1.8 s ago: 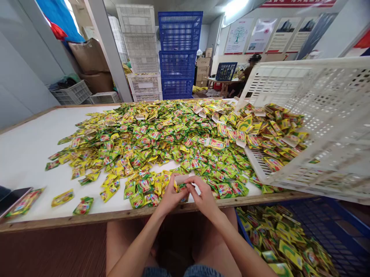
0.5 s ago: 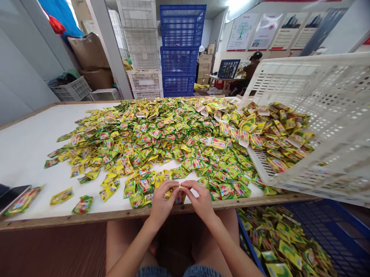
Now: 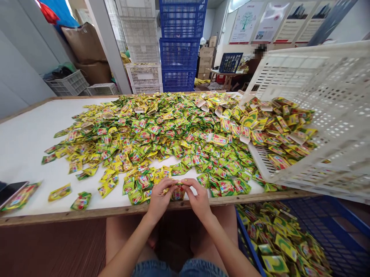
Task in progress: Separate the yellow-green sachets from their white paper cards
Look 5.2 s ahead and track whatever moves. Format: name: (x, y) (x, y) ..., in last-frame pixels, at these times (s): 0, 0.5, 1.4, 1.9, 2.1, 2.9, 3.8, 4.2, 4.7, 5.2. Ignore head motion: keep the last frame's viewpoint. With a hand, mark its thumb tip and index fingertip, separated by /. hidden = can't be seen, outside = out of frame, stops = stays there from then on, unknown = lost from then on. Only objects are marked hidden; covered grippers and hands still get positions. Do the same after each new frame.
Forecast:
small yellow-green paper box: hidden hidden (137, 180) (149, 183) (154, 184) (159, 195) (168, 203) (177, 190) (177, 187) (176, 186)
left hand: (176, 187)/(179, 184) (179, 189)/(181, 185) (146, 175)/(142, 166) (157, 188)/(153, 180) (159, 191)/(158, 183) (164, 186)/(167, 179) (183, 201)/(181, 201) (186, 193)/(185, 181) (185, 192)/(182, 181) (183, 189)/(180, 180)
right hand: (184, 186)/(180, 183) (249, 176)/(246, 169) (156, 189)/(154, 175) (182, 183)/(178, 173) (179, 182)/(177, 176) (179, 180)/(182, 177) (176, 188)/(172, 176) (176, 182)/(174, 187) (184, 181)/(181, 186) (186, 181)/(181, 181)

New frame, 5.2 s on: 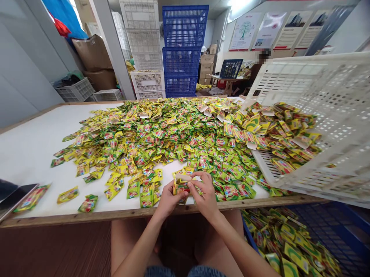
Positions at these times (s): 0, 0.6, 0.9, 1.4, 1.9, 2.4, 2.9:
small yellow-green paper box: (182, 189) (180, 190) (180, 192) (179, 192) (180, 192) (188, 195) hidden
left hand: (188, 192)/(185, 183) (186, 191)/(178, 178) (179, 189)/(174, 182) (175, 186)/(176, 179) (179, 184)/(180, 183) (178, 194)/(180, 187) (161, 179)/(151, 170)
right hand: (191, 183)/(186, 184) (184, 187)/(182, 191) (188, 188)/(186, 182) (185, 183)/(181, 179) (185, 183)/(182, 182) (199, 193)/(195, 191) (265, 185)/(263, 181)

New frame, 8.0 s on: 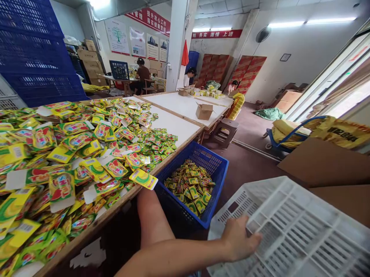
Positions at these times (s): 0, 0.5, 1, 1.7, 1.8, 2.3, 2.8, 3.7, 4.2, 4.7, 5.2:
white plastic crate: (289, 235) (253, 234) (161, 218) (161, 218) (161, 218) hidden hidden hidden hidden hidden hidden
small yellow-green paper box: (143, 179) (143, 179) (143, 179) (84, 241) (65, 249) outside outside outside (31, 260) (44, 252) (60, 247)
bunch of yellow-green sachets: hidden hidden hidden hidden hidden hidden (79, 225) (73, 227) (59, 230) (41, 234) (51, 236)
left hand: (262, 238)/(253, 229) (229, 256)/(231, 236) (180, 225)/(184, 218) (79, 248)/(74, 227) (64, 253)/(65, 237) outside/(17, 264) outside/(11, 263) (1, 272)/(21, 253) (32, 257)/(44, 244) (52, 248)/(56, 248) (67, 244)/(70, 248)

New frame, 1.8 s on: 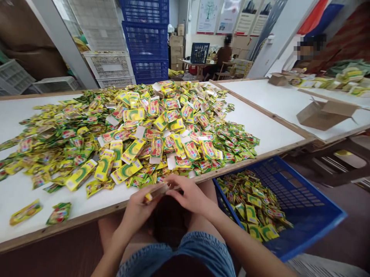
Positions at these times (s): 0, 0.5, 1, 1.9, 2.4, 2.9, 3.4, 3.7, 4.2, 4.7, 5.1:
small yellow-green paper box: (157, 192) (129, 193) (127, 190) (127, 187) (140, 185) (147, 186) (153, 188) (155, 183) (158, 175) (153, 177) (153, 180)
left hand: (159, 196)/(159, 185) (133, 190)/(136, 183) (130, 187)/(133, 180) (133, 185)/(138, 178) (145, 187)/(147, 181) (157, 189)/(156, 190) (163, 192)/(162, 195) (162, 185)/(162, 187) (162, 178)/(161, 168) (154, 176)/(149, 167) (148, 176)/(147, 173)
right hand: (170, 190)/(165, 183) (167, 169)/(165, 165) (167, 170)/(164, 169) (167, 167)/(169, 171) (156, 175)/(157, 173) (156, 172)/(153, 169) (160, 181)/(152, 180) (160, 174)/(154, 173) (159, 172)/(155, 171) (153, 174)/(152, 171) (155, 172)/(151, 171)

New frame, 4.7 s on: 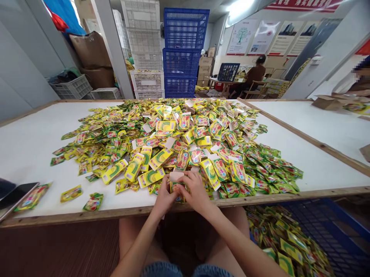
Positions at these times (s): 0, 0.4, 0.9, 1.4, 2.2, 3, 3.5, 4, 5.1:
small yellow-green paper box: (210, 174) (210, 174) (210, 174) (210, 174) (210, 174) (169, 193) (160, 195) (171, 198) (186, 218)
bunch of yellow-green sachets: hidden hidden hidden hidden hidden hidden hidden (211, 195) (201, 194)
left hand: (181, 188)/(175, 177) (175, 187)/(173, 183) (174, 189)/(176, 186) (173, 191)/(175, 189) (175, 190)/(178, 188) (177, 197)/(177, 189) (170, 196)/(168, 191) (183, 200)/(182, 195) (195, 211)/(194, 199)
right hand: (180, 186)/(179, 183) (183, 185)/(179, 182) (180, 189)/(177, 186) (181, 190)/(177, 188) (228, 191)/(230, 180) (198, 188)/(192, 185) (209, 176)/(206, 176) (215, 199)/(212, 195) (206, 188)/(203, 188)

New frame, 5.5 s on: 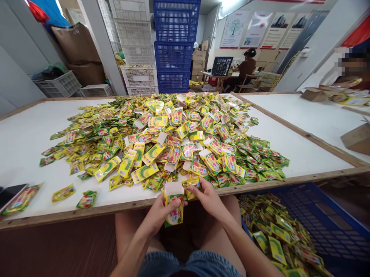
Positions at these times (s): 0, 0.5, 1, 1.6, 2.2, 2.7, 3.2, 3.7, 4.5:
small yellow-green paper box: (174, 208) (178, 210) (177, 194) (176, 180) (175, 183) (175, 187) hidden hidden hidden
bunch of yellow-green sachets: (191, 187) (183, 190) hidden hidden hidden hidden hidden hidden hidden
small yellow-green paper box: (230, 163) (230, 163) (230, 163) (230, 163) (230, 163) (230, 163) (230, 163) (227, 161) (162, 189)
left hand: (181, 199)/(183, 192) (192, 204)/(187, 202) (187, 194)/(184, 188) (173, 181)/(168, 172) (174, 183)/(175, 178) (173, 181)/(175, 179) (169, 182)/(172, 179) (172, 186)/(174, 181) (168, 185)/(168, 178)
right hand: (192, 184)/(189, 177) (189, 187)/(183, 188) (181, 187)/(178, 186) (183, 181)/(184, 173) (179, 180)/(175, 177) (179, 180)/(175, 179) (256, 175)/(259, 171) (231, 169)/(232, 160) (194, 183)/(192, 180)

